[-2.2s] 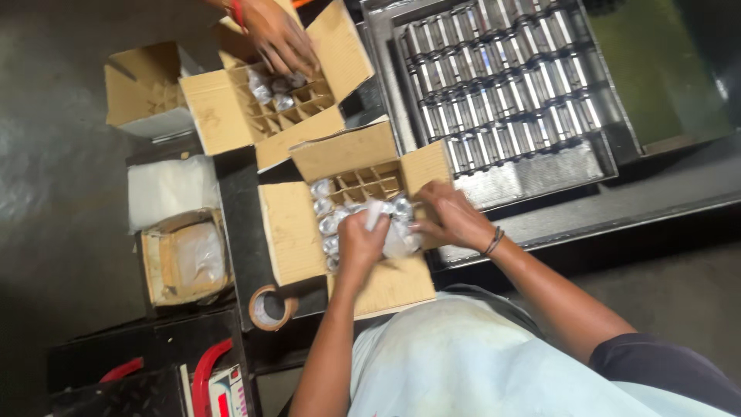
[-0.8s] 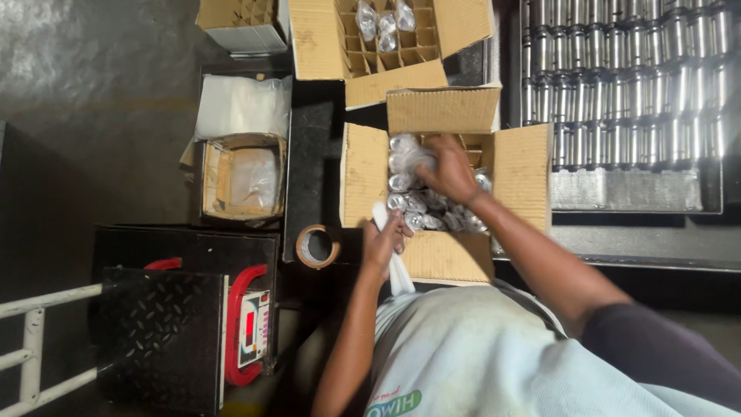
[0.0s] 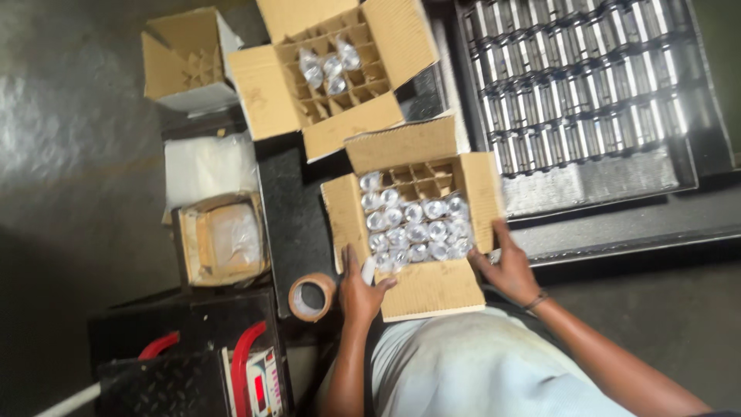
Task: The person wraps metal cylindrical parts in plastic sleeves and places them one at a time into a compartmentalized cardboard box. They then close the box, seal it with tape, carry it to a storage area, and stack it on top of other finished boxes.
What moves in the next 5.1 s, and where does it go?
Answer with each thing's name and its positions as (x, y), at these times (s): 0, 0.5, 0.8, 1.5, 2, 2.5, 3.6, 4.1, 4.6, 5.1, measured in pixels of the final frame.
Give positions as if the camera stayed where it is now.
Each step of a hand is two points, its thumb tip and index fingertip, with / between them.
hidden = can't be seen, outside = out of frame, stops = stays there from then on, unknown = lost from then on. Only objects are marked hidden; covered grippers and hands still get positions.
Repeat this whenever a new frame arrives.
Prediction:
compartmentalized cardboard box: (415, 215) (408, 218) (415, 220) (434, 214) stops
bundle of plastic sleeves: (368, 272) (353, 279) (361, 276) (415, 286) (439, 229) (436, 239) (394, 283) (408, 261) (461, 225) (431, 238)
metal cylindrical part: hidden hidden hidden hidden hidden (636, 134) (409, 171) (403, 180) stops
clear plastic sleeve: hidden hidden hidden hidden (481, 249) (465, 220) (405, 173) (403, 180) stops
clear plastic sleeve: hidden hidden hidden hidden hidden hidden hidden hidden (482, 248) (466, 243)
left hand: (394, 281)/(346, 244) (387, 284)/(343, 251) (393, 280)/(354, 244) (419, 262)/(425, 256) (457, 229)/(453, 239) (454, 231)/(444, 238) (389, 243)/(393, 251) (413, 241)/(410, 228) (470, 228)/(469, 223) (448, 233)/(437, 233)
right hand: (471, 252)/(496, 221) (464, 255)/(467, 224) (469, 256)/(465, 234) (494, 231)/(495, 216) (501, 228)/(512, 210) (621, 147)/(646, 138) (407, 182)/(404, 163) (436, 192)/(443, 191) (479, 249)/(476, 219) (637, 121)/(667, 111)

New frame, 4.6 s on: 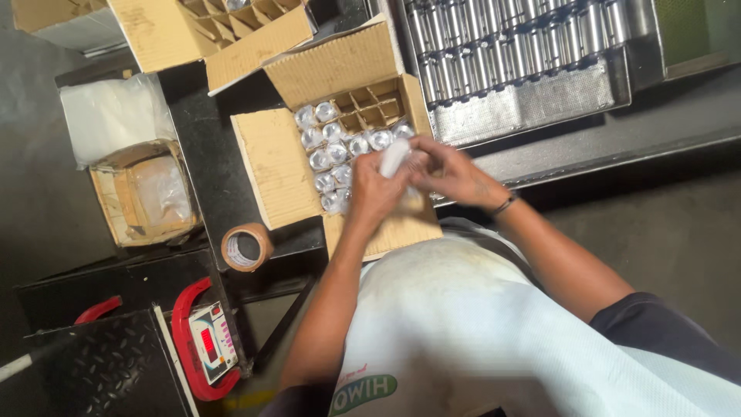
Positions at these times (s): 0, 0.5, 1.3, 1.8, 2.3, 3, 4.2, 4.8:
bundle of plastic sleeves: (394, 159) (357, 173) (387, 189) (332, 223) (332, 230) (338, 226) (373, 171) (365, 196)
metal cylindrical part: hidden (608, 18) (410, 158) (414, 183) (360, 97) (360, 120) (348, 126) (348, 126)
clear plastic sleeve: (410, 180) (390, 175) (371, 130) (392, 193) (356, 100) (360, 120) (348, 126) (348, 126)
clear plastic sleeve: hidden hidden hidden hidden hidden hidden (396, 169) (384, 179)
left hand: (403, 161)/(402, 155) (373, 166)/(365, 168) (395, 193)/(394, 184) (327, 190)/(332, 194) (328, 205)/(336, 195) (333, 197)/(337, 194) (389, 171)/(386, 168) (389, 179)/(390, 176)
right hand: (408, 182)/(406, 150) (580, 34)/(611, 21) (425, 175)/(429, 170) (420, 193)/(410, 168) (360, 114)/(364, 80) (363, 124)/(357, 104) (417, 166)/(412, 128) (392, 195)/(372, 159)

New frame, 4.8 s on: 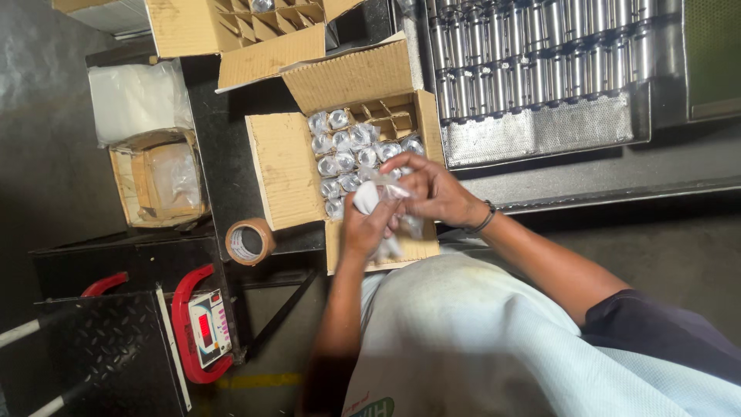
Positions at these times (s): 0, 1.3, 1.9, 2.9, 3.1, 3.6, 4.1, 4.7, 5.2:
bundle of plastic sleeves: (370, 206) (363, 223) (340, 234) (338, 157) (328, 173) (331, 180) (330, 181) (329, 180) (354, 213)
metal cylindrical part: hidden (400, 195) (378, 108) (389, 179) (393, 183) (393, 183) (384, 187) (375, 104) (360, 114)
clear plastic sleeve: (391, 191) (389, 189) (371, 110) (375, 185) (380, 185) (380, 185) (371, 189) (369, 105) (360, 114)
left hand: (395, 193)/(397, 189) (365, 183)/(371, 186) (332, 198)/(335, 202) (346, 158)/(337, 150) (336, 173)/(325, 167) (339, 172)/(329, 169) (338, 172)/(328, 168) (339, 172)/(328, 167) (354, 185)/(360, 174)
right hand: (397, 209)/(380, 171) (398, 188)/(388, 172) (371, 130)/(369, 89) (386, 202)/(376, 171) (372, 133)/(378, 115) (370, 131)/(390, 106) (385, 195)/(380, 164) (377, 102)/(388, 93) (374, 107)/(380, 102)

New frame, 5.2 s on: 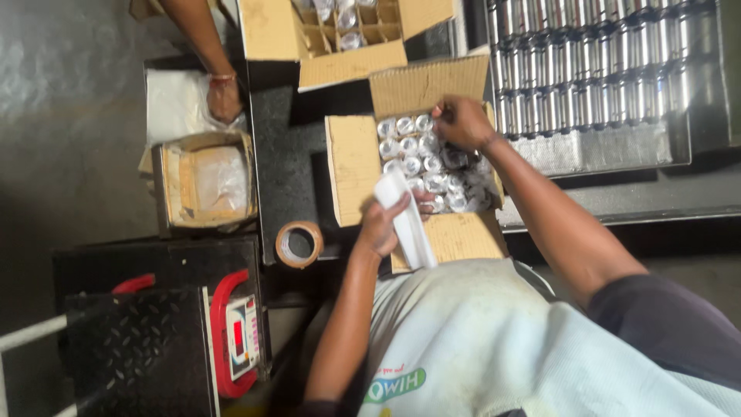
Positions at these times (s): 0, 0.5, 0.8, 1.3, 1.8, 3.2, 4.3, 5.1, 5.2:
bundle of plastic sleeves: (404, 220) (405, 203) (440, 181) (425, 184) (445, 189) (413, 223) (435, 174) (438, 190) (438, 188)
metal cylindrical part: hidden hidden hidden (592, 61) (480, 174) (434, 123) (446, 123) stops
metal cylindrical part: hidden hidden hidden hidden hidden hidden hidden (568, 72) (537, 131)
clear plastic sleeve: hidden (456, 188) (470, 178) (474, 166) (459, 182) (432, 122) (446, 123) stops
clear plastic sleeve: hidden hidden hidden hidden hidden hidden (461, 190) (473, 170) (472, 167)
left hand: (407, 193)/(412, 183) (423, 175)/(419, 170) (461, 188)/(456, 184) (444, 171)/(435, 180) (468, 188)/(467, 192) (420, 202)/(424, 200) (449, 177)/(444, 181) (454, 182)/(449, 194) (453, 180)/(447, 188)
right hand: (427, 123)/(433, 119) (463, 173)/(464, 177) (472, 190)/(463, 156) (570, 77)/(582, 89) (468, 182)/(464, 161) (434, 117)/(446, 107) (473, 196)/(473, 172) (574, 87)/(572, 106) (555, 136)/(545, 158)

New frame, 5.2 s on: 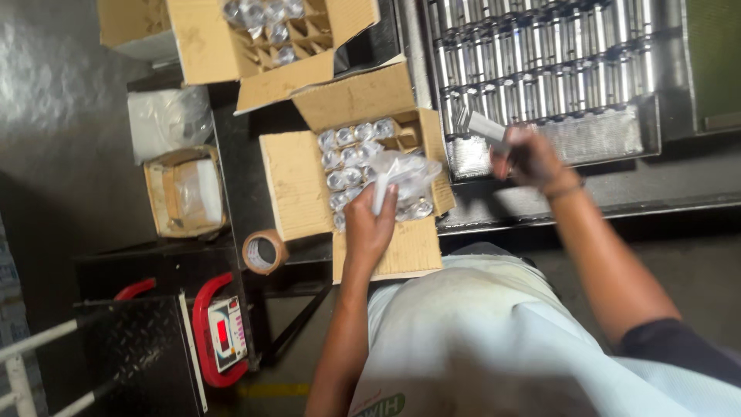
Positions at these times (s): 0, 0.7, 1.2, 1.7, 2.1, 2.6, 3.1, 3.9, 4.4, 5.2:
bundle of plastic sleeves: (380, 195) (367, 229) (363, 214) (383, 183) (401, 187) (382, 195) (400, 184) (363, 219) (381, 210) (374, 194)
metal cylindrical part: (484, 127) (398, 150) (390, 148) stops
metal cylindrical part: hidden hidden hidden hidden hidden (640, 70) (502, 166) (420, 142) (411, 144) (411, 144)
clear plastic sleeve: (408, 174) (387, 147) stops
clear plastic sleeve: hidden hidden hidden (434, 189) (435, 220) (421, 182) (430, 174) (419, 148) (411, 144) (411, 144)
left hand: (393, 187)/(392, 193) (364, 197)/(367, 202) (364, 195)/(367, 181) (408, 181)/(407, 182) (437, 181)/(435, 184) (400, 195)/(391, 186) (411, 182)/(406, 182) (366, 191)/(367, 192) (375, 188)/(380, 173) (387, 190)/(381, 196)
right hand: (507, 131)/(499, 154) (397, 150)/(402, 131) (383, 149)/(396, 144) (438, 176)/(443, 182) (428, 203)/(418, 168) (600, 94)/(658, 65) (527, 156)/(513, 173) (419, 159)/(412, 137) (396, 190)/(402, 172) (529, 84)/(568, 45)

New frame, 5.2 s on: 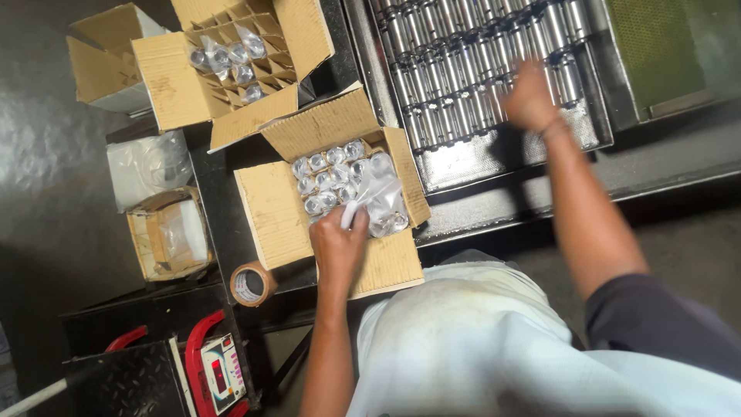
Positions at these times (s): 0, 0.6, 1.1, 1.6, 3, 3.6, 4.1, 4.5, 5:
compartmentalized cardboard box: (351, 189) (351, 189) (351, 189) (351, 189) (354, 240) (345, 240) (346, 243) (351, 241) (357, 240)
bundle of plastic sleeves: (350, 214) (359, 209) (393, 232) (334, 258) (279, 244) (272, 244) (261, 265) (291, 242) (318, 251)
metal cylindrical part: hidden (455, 176) (412, 221) (410, 187) (390, 202) hidden hidden hidden hidden
clear plastic sleeve: (379, 191) (385, 204) (364, 233) (388, 195) (390, 202) hidden hidden hidden hidden
left hand: (362, 209)/(357, 215) (372, 200)/(377, 204) (401, 228)/(404, 235) (335, 222)/(346, 225) (318, 262)/(268, 234) (310, 254)/(252, 233) (291, 242)/(280, 231) (308, 228)/(300, 207) (342, 226)/(345, 193)
right hand: (485, 94)/(514, 56) (473, 166)/(463, 190) (400, 223)/(391, 211) (404, 200)/(401, 178) (382, 273)/(415, 272) (360, 254)/(352, 206) (374, 283)/(357, 231) (379, 276)/(360, 234) (424, 227)/(448, 208)

